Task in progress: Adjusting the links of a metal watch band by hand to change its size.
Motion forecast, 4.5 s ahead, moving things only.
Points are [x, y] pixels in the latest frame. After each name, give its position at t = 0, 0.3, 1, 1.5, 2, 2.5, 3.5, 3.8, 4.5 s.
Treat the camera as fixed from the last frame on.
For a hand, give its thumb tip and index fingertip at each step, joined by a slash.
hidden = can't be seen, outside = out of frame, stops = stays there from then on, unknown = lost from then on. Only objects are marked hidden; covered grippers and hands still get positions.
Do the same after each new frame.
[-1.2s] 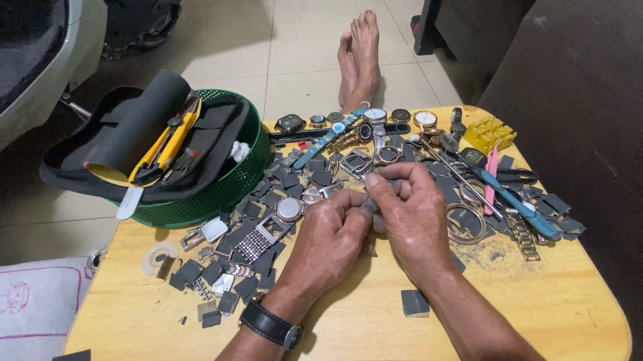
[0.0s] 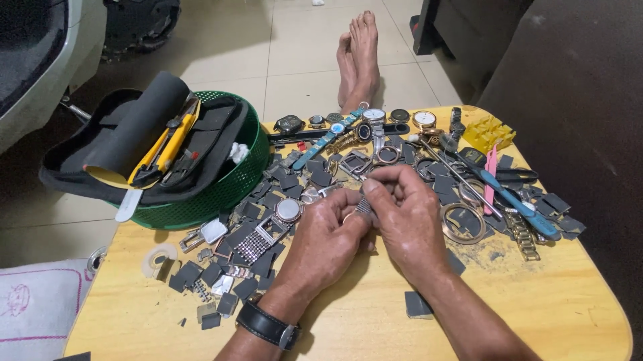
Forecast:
left hand: [361, 220]/[375, 211] [360, 217]/[375, 210] [359, 221]/[376, 210] [359, 219]/[374, 205] [364, 218]/[371, 202] [363, 221]/[373, 206] [357, 215]/[374, 204] [358, 220]/[375, 205] [358, 218]/[373, 197]
right hand: [371, 184]/[371, 179] [362, 189]/[366, 178] [361, 187]/[375, 176] [355, 198]/[351, 184] [358, 201]/[361, 181] [362, 193]/[367, 178] [365, 187]/[362, 180] [372, 180]/[373, 180] [366, 186]/[375, 164]

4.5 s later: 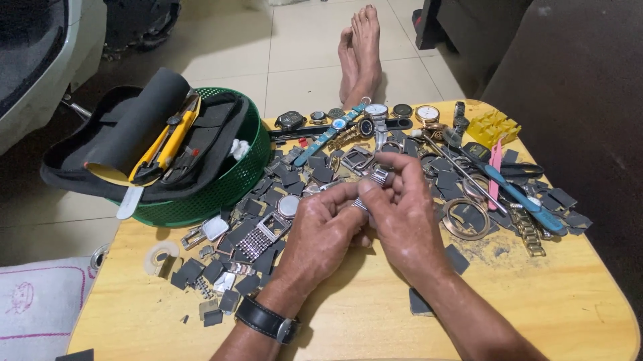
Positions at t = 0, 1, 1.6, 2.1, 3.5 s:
left hand: [360, 214]/[375, 193] [362, 216]/[378, 205] [359, 212]/[376, 208] [351, 196]/[363, 195] [355, 202]/[371, 215]
right hand: [369, 181]/[377, 159] [359, 181]/[377, 159] [370, 177]/[387, 162] [374, 178]/[382, 163] [365, 189]/[366, 182]

